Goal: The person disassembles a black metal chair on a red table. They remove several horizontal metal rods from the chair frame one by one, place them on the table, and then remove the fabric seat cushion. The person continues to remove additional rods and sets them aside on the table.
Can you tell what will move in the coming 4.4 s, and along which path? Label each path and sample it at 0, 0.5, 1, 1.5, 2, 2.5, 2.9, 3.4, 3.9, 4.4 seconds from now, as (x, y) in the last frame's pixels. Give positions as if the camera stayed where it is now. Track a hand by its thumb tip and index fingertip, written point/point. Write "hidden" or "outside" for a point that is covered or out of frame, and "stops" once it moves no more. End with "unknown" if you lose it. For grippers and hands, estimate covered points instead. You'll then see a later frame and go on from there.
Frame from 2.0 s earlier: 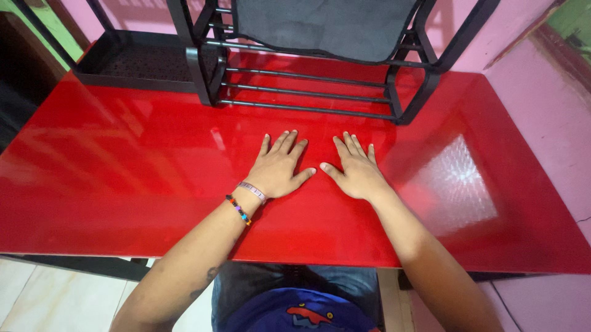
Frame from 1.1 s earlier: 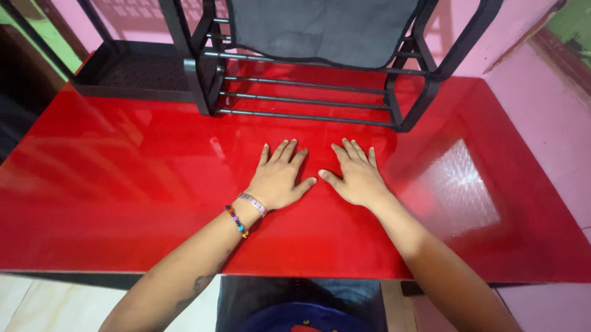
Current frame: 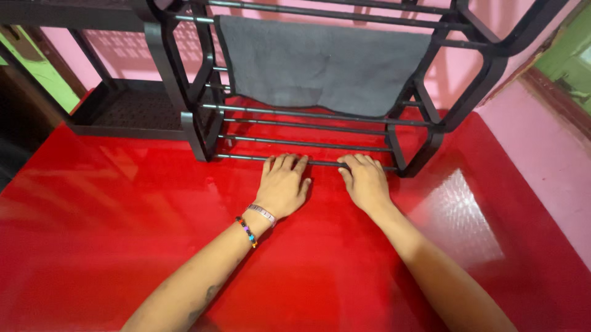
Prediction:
black metal rack frame with grey fabric: (319, 78) (333, 83) (337, 73) (337, 92) (349, 101) (355, 101) (349, 107) (344, 117) (347, 114) (351, 116)
black metal rod: (307, 162) (315, 173) (313, 178) (313, 178) (317, 184) (322, 184) (326, 187) (328, 187) stops
left hand: (307, 182)/(304, 156) (274, 181)/(280, 164) (283, 164)/(281, 146) (231, 182)/(220, 190) (223, 189)/(209, 167) (224, 197)/(222, 174) (225, 197)/(223, 173) (227, 200)/(228, 179) (229, 197)/(227, 180) (232, 198)/(229, 180)
right hand: (342, 170)/(342, 162) (350, 176)/(352, 173) (315, 155)/(324, 135) (270, 181)/(270, 169) (241, 186)/(239, 171) (235, 186)/(233, 177) (236, 189)/(241, 182) (241, 191)/(243, 187) stops

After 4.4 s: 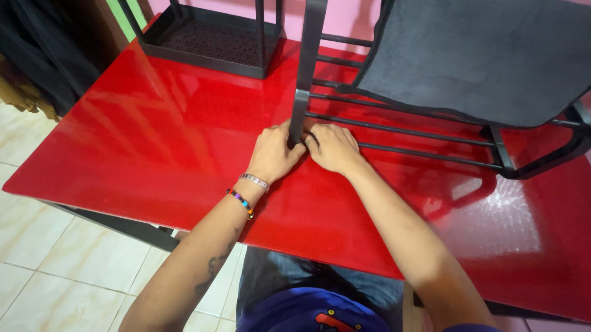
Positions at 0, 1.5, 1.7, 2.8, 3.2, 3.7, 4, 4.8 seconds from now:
black metal rod: (404, 152) (402, 144) (401, 141) (398, 139) (389, 141) (388, 140) (395, 129) (392, 141)
left hand: (302, 145)/(302, 127) (299, 145)/(289, 127) (297, 146)/(286, 121) (490, 177)/(493, 162) (499, 168)/(501, 161) (500, 168)/(503, 164) (497, 167)/(510, 161) (476, 184)/(499, 178)
right hand: (308, 138)/(308, 134) (322, 136)/(322, 125) (329, 139)/(329, 115) (542, 179)/(579, 175) (506, 181)/(515, 161) (502, 179)/(513, 165) (505, 178)/(513, 164) (495, 203)/(510, 199)

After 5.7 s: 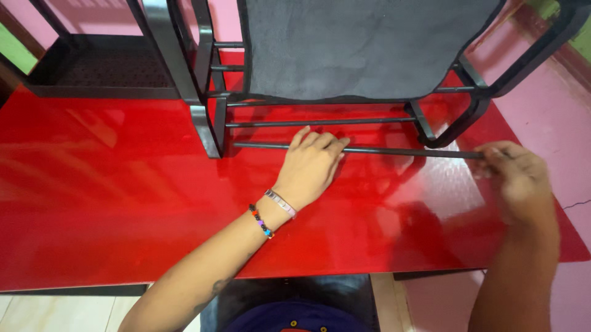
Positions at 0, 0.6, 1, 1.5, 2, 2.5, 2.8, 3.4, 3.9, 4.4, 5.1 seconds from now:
black metal rack frame with grey fabric: (351, 57) (351, 57) (351, 57) (317, 66) (302, 63) (302, 63) (302, 63) (302, 63) (302, 63) (302, 63) (320, 57)
black metal rod: (369, 150) (423, 190) (489, 212) (500, 213) (494, 155) (488, 146) (488, 143) (491, 138) (493, 141) stops
left hand: (340, 154)/(347, 139) (421, 193)/(434, 186) (443, 151)/(430, 121) (428, 131)/(423, 119) (441, 152)/(432, 126) (485, 197)/(493, 177) (496, 185)/(512, 168) (497, 181)/(506, 163) (470, 187)/(478, 164) (417, 175)/(423, 155) (392, 147)/(401, 123)
right hand: (491, 150)/(479, 151) (525, 240)/(516, 231) (577, 271)/(569, 267) (579, 276)/(568, 272) (523, 199)/(522, 195) (516, 187)/(520, 188) (510, 178)/(512, 178) (510, 179)/(514, 176) (499, 178)/(524, 165) (428, 162)/(441, 144) (420, 157)/(424, 148)

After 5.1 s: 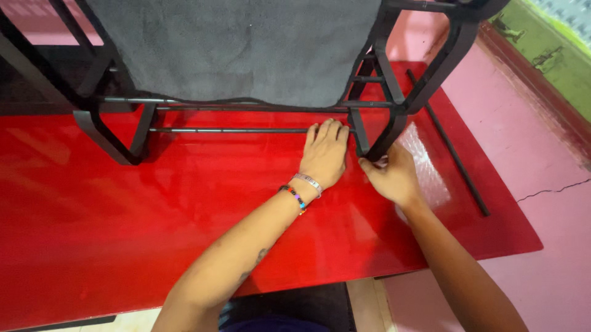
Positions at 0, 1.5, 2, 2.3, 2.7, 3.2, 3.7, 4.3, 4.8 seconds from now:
black metal rack frame with grey fabric: (254, 63) (259, 73) (240, 70) (240, 70) (260, 60) (252, 73) (260, 69) (266, 69) (266, 68)
black metal rod: (251, 131) (253, 137) (239, 141) (239, 141) (255, 140) (264, 141) (265, 142) (272, 143) (267, 143)
left hand: (339, 152)/(345, 126) (353, 145)/(350, 140) (291, 163)/(295, 136) (188, 166)/(174, 176) (141, 148)/(110, 128) (157, 177)/(140, 140) (159, 176)/(146, 149) (158, 172)/(150, 152) (165, 176)/(152, 153)
right hand: (364, 161)/(368, 152) (359, 172)/(364, 137) (349, 158)/(403, 139) (247, 198)/(252, 187) (165, 154)/(165, 137) (167, 149)/(163, 142) (166, 151)/(168, 143) (161, 153)/(181, 148) (179, 146)/(170, 133)

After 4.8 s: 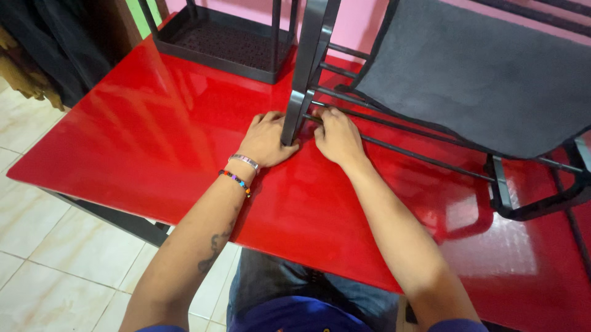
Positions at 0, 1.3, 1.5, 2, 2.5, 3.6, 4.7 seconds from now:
black metal rack frame with grey fabric: (452, 88) (484, 85) (484, 85) (440, 92) (436, 96) (417, 91) (411, 89)
black metal rod: (399, 150) (402, 144) (388, 145) (380, 146) (386, 144) (381, 142) (382, 141)
left hand: (299, 146)/(294, 123) (459, 186)/(468, 175) (470, 187)/(476, 178) (486, 184)/(485, 177) (490, 184)/(492, 177) (477, 183)/(486, 174) (467, 182)/(472, 178)
right hand: (320, 125)/(316, 112) (481, 223)/(502, 240) (486, 223)/(514, 242) (511, 186)/(507, 180) (504, 178)/(500, 172) (502, 176)/(495, 168) (502, 179)/(494, 172)

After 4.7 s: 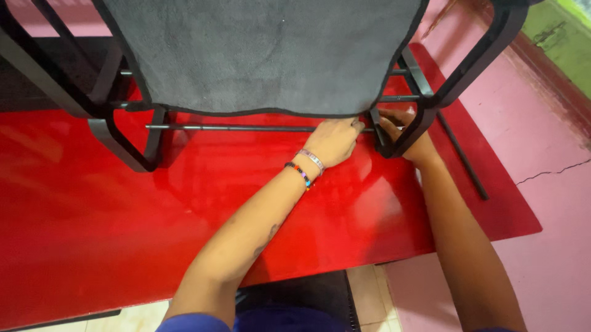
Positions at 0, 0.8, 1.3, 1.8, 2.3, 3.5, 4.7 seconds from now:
black metal rod: (260, 128) (296, 173) (390, 170) (426, 163) (423, 136) (431, 122) (429, 142)
left hand: (352, 137)/(356, 131) (383, 191)/(394, 173) (380, 175)/(375, 172) (432, 157)/(434, 143) (423, 138)/(416, 121) (422, 166)/(435, 140) (259, 141)/(255, 128)
right hand: (382, 120)/(376, 116) (400, 190)/(393, 175) (509, 157)/(517, 143) (439, 183)/(436, 180) (427, 192)/(431, 185) (442, 157)/(447, 153) (281, 133)/(277, 119)

